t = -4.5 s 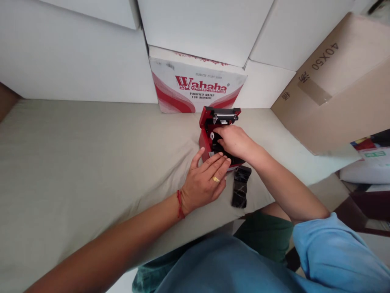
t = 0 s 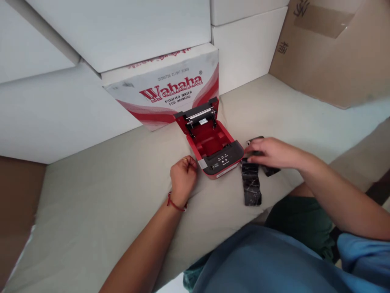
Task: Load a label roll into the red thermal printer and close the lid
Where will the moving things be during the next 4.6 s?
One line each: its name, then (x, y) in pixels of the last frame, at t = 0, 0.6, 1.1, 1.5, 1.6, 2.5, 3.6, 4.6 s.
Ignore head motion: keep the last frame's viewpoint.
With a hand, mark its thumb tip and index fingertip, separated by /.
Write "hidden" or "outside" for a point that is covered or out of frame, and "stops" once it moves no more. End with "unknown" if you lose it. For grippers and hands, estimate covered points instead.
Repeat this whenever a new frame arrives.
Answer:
red thermal printer with black lid: (210, 142) (210, 142) (203, 139) (210, 142) (212, 145) (213, 145) (212, 144) (209, 143)
black label roll with white core: (250, 174) (218, 146) (213, 147) (209, 148) (212, 151) (216, 151) stops
left hand: (190, 168)/(195, 169) (185, 164)/(188, 160) (218, 178)/(224, 167) (216, 178)/(224, 168) (216, 178)/(224, 168) (191, 168)/(202, 150) (190, 174)/(200, 168) (188, 165)/(195, 166)
right hand: (246, 158)/(241, 154) (214, 142)/(209, 139) unknown

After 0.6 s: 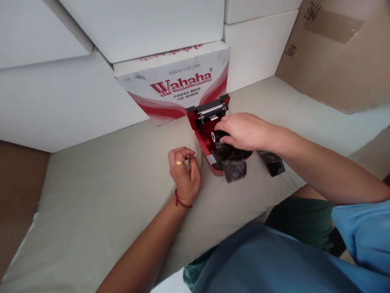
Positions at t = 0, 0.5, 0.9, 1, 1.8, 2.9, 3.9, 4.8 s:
red thermal printer with black lid: (213, 137) (211, 135) (219, 139) (221, 142) (222, 141) (221, 140) (217, 140) (217, 140)
left hand: (193, 159)/(196, 156) (225, 174)/(233, 164) (224, 174)/(233, 165) (223, 175)/(234, 165) (201, 163)/(211, 146) (199, 168)/(208, 164) (194, 161)/(200, 163) (194, 161)/(200, 161)

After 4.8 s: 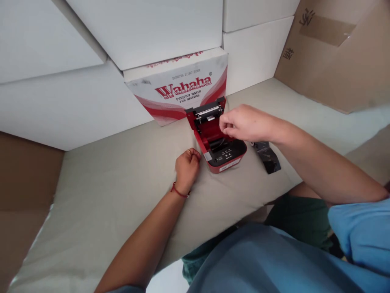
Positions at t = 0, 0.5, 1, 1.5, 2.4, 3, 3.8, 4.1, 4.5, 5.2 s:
black label roll with white core: (218, 143) (217, 142) (255, 135) (306, 177) (255, 175) stops
black label roll with white core: (266, 155) (266, 155) (266, 155) (266, 155) (234, 145) (213, 138) (217, 141) (217, 140) (221, 147) (220, 155)
left hand: (195, 159)/(201, 159) (188, 146)/(177, 158) (185, 150)/(172, 157) (189, 149)/(176, 156) (187, 150)/(185, 149) (219, 166)/(226, 150) (221, 167)/(231, 155) (223, 166)/(230, 160) (222, 167)/(232, 161) (203, 158)/(211, 142)
right hand: (226, 130)/(222, 135) (223, 142)/(217, 139) (236, 162)/(228, 148) (311, 169)/(283, 179) unknown

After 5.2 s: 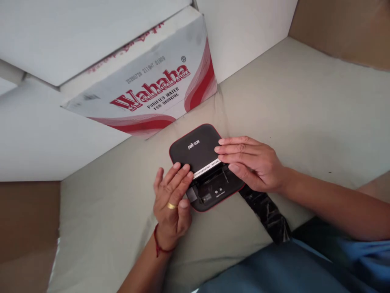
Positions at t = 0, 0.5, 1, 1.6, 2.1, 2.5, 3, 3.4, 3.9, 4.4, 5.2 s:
red thermal printer with black lid: (205, 166) (202, 164) (204, 168) (198, 161) (198, 161) (198, 161) (198, 161) (198, 161) (198, 161) (198, 161) (193, 164)
black label roll with white core: (263, 208) (263, 208) (263, 208) (263, 208) (263, 208) (263, 208) (263, 208) (263, 208) (264, 217) (207, 163) (199, 173)
black label roll with white core: (210, 181) (210, 181) (210, 181) (210, 181) (207, 160) (209, 159) (234, 157) (287, 172) (283, 168) stops
right hand: (229, 165)/(218, 161) (230, 193)/(218, 178) (239, 219)/(227, 199) (225, 184)/(231, 187) (204, 146)/(205, 152) (205, 148)/(205, 150) (228, 177)/(229, 153) (262, 163)/(251, 157) (265, 221)/(241, 206) (203, 150)/(204, 151) (182, 116)/(183, 100)

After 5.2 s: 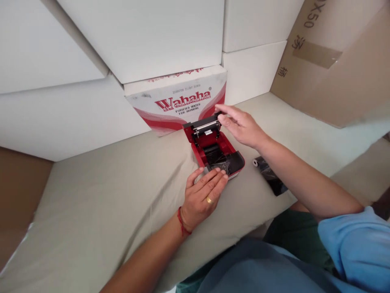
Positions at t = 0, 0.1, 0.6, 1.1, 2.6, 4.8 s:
black label roll with white core: (214, 156) (215, 156) (224, 161) (246, 182) stops
left hand: (219, 184)/(230, 178) (219, 184)/(231, 179) (219, 186)/(230, 181) (193, 176)/(203, 160) (197, 185)/(206, 176) (194, 175)/(196, 176)
right hand: (218, 114)/(212, 108) (219, 117)/(212, 124) (232, 155)/(219, 153) (235, 169)/(219, 155) (238, 171)/(232, 170) unknown

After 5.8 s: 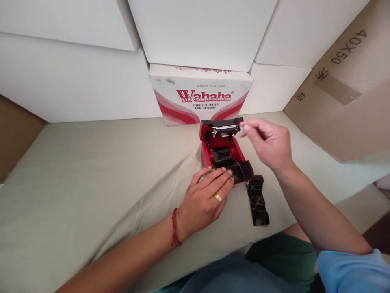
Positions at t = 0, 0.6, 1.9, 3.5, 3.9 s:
red thermal printer with black lid: (224, 151) (225, 156) (225, 160) (223, 154) (225, 154)
black label roll with white core: (222, 158) (227, 171) (231, 175) (252, 167) (275, 185)
left hand: (224, 191)/(236, 182) (225, 191)/(236, 185) (201, 164)/(194, 139) (212, 169)/(203, 144) (212, 169)/(205, 144)
right hand: (240, 128)/(234, 127) (240, 153)/(230, 147) (243, 185)/(232, 177) (253, 167)/(251, 158) (261, 173)/(255, 169)

